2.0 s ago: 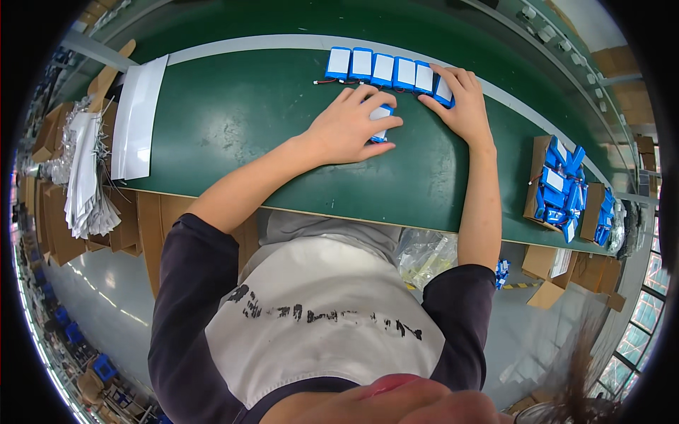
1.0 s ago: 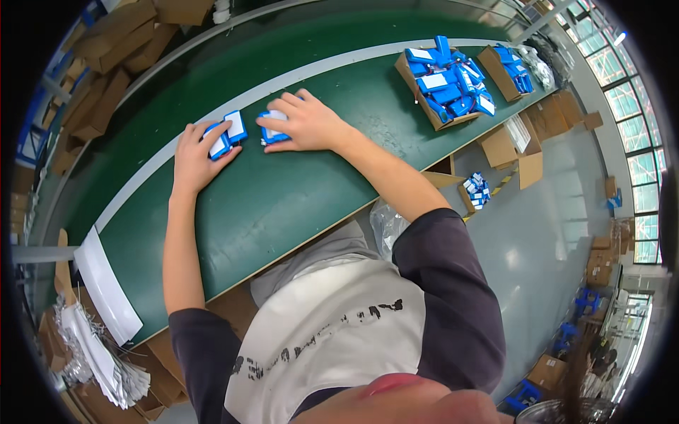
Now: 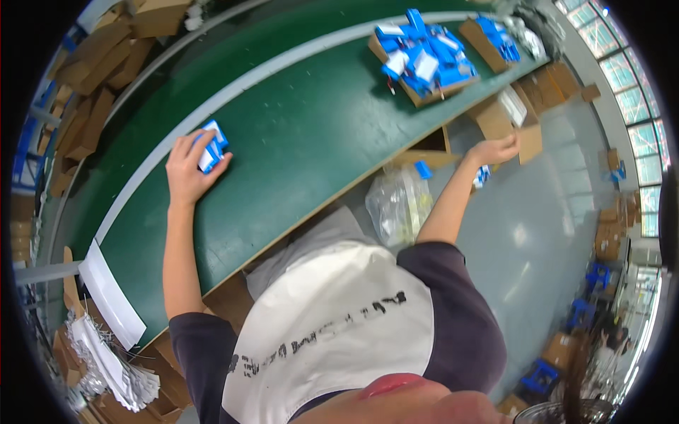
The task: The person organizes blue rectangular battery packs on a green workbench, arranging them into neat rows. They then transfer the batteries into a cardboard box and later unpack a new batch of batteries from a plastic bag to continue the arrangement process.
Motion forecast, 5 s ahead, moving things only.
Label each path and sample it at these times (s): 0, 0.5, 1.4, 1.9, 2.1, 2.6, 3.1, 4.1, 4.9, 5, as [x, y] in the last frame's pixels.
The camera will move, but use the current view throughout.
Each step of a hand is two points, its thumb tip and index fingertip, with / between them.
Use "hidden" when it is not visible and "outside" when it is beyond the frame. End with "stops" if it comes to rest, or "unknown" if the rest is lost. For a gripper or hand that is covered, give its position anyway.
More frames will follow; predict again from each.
bunch of blue battery packs: [210, 156] [257, 171] [382, 81] hidden hidden hidden hidden hidden hidden hidden
blue battery pack with white label: [215, 134] [220, 142] [220, 142] [220, 142] [220, 142] [220, 142] [220, 142] [292, 76] [436, 32] [437, 34]
blue battery pack with white label: hidden [389, 199] [389, 199] [389, 199] [389, 199] [382, 207] [391, 207] [447, 55] hidden hidden
left hand: [224, 154]/[212, 132] [278, 178]/[265, 143] [390, 93]/[393, 60] [390, 49]/[390, 25] [365, 180]/[376, 135] [356, 173]/[375, 134] [368, 174]/[384, 140] [295, 78]/[293, 58] [435, 36]/[432, 30] [432, 36]/[428, 34]
right hand: [510, 133]/[510, 133] [377, 222]/[367, 222] [421, 47]/[423, 26] [395, 192]/[390, 193] [380, 217]/[379, 219] [374, 216]/[377, 207] [384, 214]/[390, 207] [439, 49]/[427, 40] [478, 106]/[475, 99] [472, 106]/[467, 104]

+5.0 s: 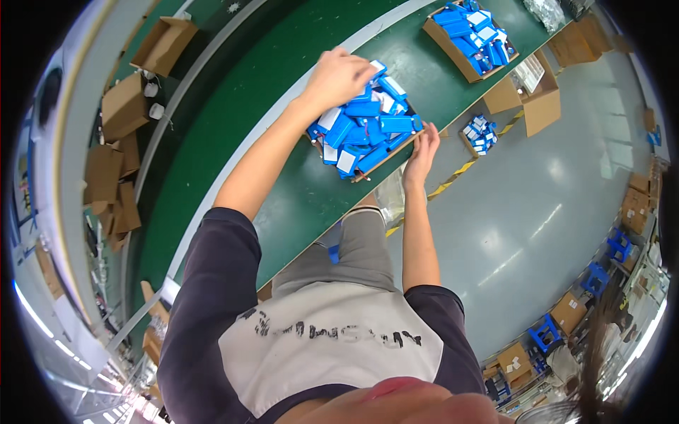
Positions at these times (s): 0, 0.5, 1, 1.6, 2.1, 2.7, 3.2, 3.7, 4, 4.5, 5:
blue battery pack with white label: [376, 70] [373, 73] [381, 85] [379, 75] [379, 75] [364, 84] [396, 62] [389, 112] hidden hidden hidden
left hand: [370, 74]/[369, 65] [374, 56]/[385, 59] [378, 87]/[384, 73] [338, 97]/[331, 100] [327, 102]/[322, 106] [359, 85]/[353, 75] [388, 66]/[387, 57] [392, 133]/[386, 124] [316, 106]/[316, 97] [319, 114]/[310, 118] [304, 114]/[304, 114]
right hand: [428, 136]/[428, 124] [396, 156]/[400, 151] [414, 153]/[414, 150] [386, 162]/[385, 167] [390, 158]/[387, 165] [386, 171]/[381, 174] [394, 167]/[389, 167] [395, 163]/[389, 166] [391, 161]/[391, 168] stops

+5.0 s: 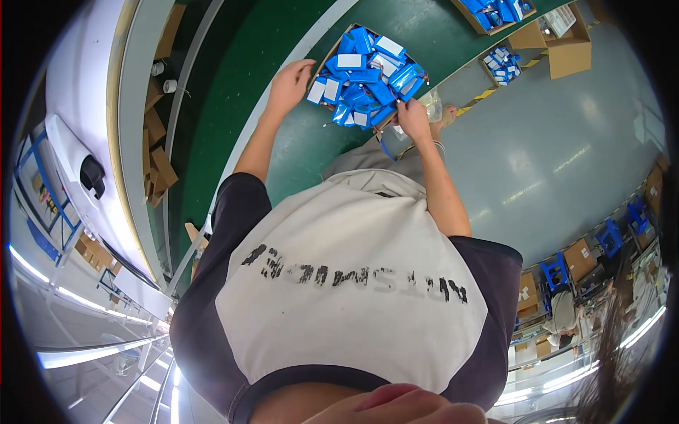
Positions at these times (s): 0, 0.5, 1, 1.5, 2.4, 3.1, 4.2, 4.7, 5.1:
shallow cardboard box of blue batteries: [368, 78] [368, 78] [368, 78] [370, 76] [372, 76] [468, 134] [469, 43] [469, 35] [467, 30]
left hand: [312, 69]/[312, 68] [339, 127]/[330, 118] [337, 70]/[340, 56] [327, 64]/[333, 50] [329, 64]/[322, 65] [427, 112]/[415, 111] [439, 25]/[435, 27] [442, 15]/[439, 15] [447, 7]/[444, 7]
right hand: [397, 99]/[398, 109] [400, 97]/[403, 103] [401, 95]/[404, 101] [400, 95]/[405, 100] [401, 96]/[403, 108] [482, 154]/[477, 164] [483, 61]/[480, 62] [485, 51]/[482, 53] [478, 46]/[477, 48]

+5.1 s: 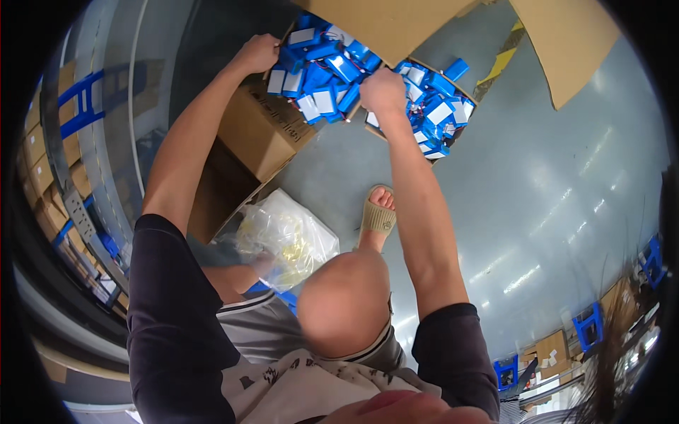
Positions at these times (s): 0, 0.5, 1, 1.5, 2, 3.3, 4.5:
empty open cardboard box: [242, 159] [242, 159] [242, 159] [242, 159] [242, 159] [209, 92] [236, 55]
blue battery pack with white label: [456, 70] [456, 70] [449, 61] [432, 99] [433, 112] hidden hidden
blue battery pack with white label: hidden hidden [329, 130] [338, 129] [314, 92] hidden hidden
left hand: [274, 52]/[275, 54] [288, 57]/[290, 58] [297, 70]/[304, 62] [341, 143]/[331, 122] [326, 98]/[307, 88] [158, 118]/[151, 113] [301, 211]/[270, 207]
right hand: [367, 84]/[369, 86] [368, 85]/[368, 84] [442, 63]/[446, 52] [419, 103]/[430, 90] [419, 99]/[420, 96] [251, 160]/[236, 142] [254, 40]/[250, 33]

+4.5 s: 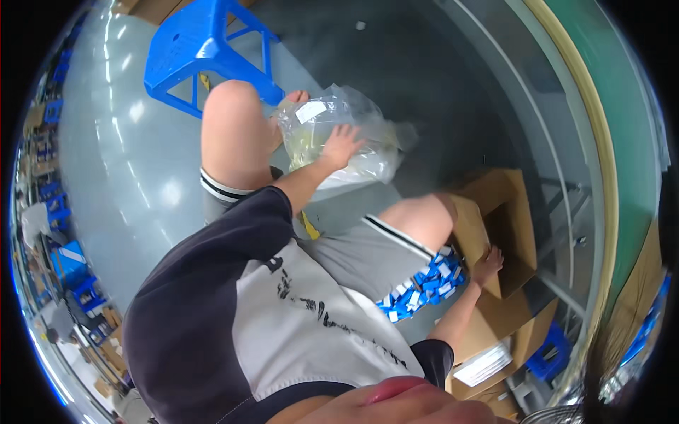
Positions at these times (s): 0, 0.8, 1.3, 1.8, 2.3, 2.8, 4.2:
empty open cardboard box: [490, 233] [460, 152] [385, 231] hidden hidden hidden hidden
clear plastic bag with yellowish scraps: [339, 138] [359, 138] [170, 186] [118, 219] [104, 237] [104, 166] [89, 99]
left hand: [346, 156]/[369, 133] [348, 177]/[346, 179] [152, 200]/[170, 212] [95, 243]/[96, 235] [71, 253]/[72, 245] [72, 169]/[76, 164] [78, 96]/[84, 94]
right hand: [486, 246]/[491, 244] [496, 211]/[500, 210] [413, 249]/[427, 249] unknown

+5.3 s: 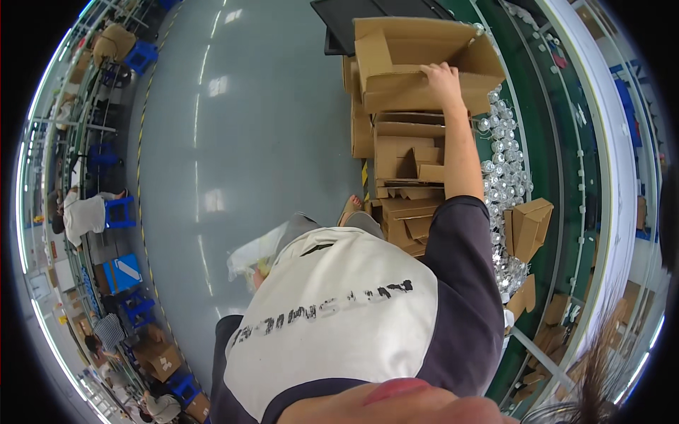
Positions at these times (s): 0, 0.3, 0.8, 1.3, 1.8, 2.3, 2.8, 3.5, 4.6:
clear plastic bag with yellowish scraps: [256, 254] [254, 226] [262, 192] [334, 256] [341, 420] outside outside outside outside
left hand: [260, 256]/[270, 261] [254, 232]/[264, 240] [267, 186]/[263, 196] [320, 241]/[315, 222] [325, 405]/[333, 391] outside outside [430, 412]/[426, 412] [452, 420]/[451, 418]
right hand: [429, 79]/[421, 67] [448, 92]/[456, 77] [319, 315]/[318, 315] [284, 337]/[284, 336] [320, 398]/[337, 409] outside outside outside outside

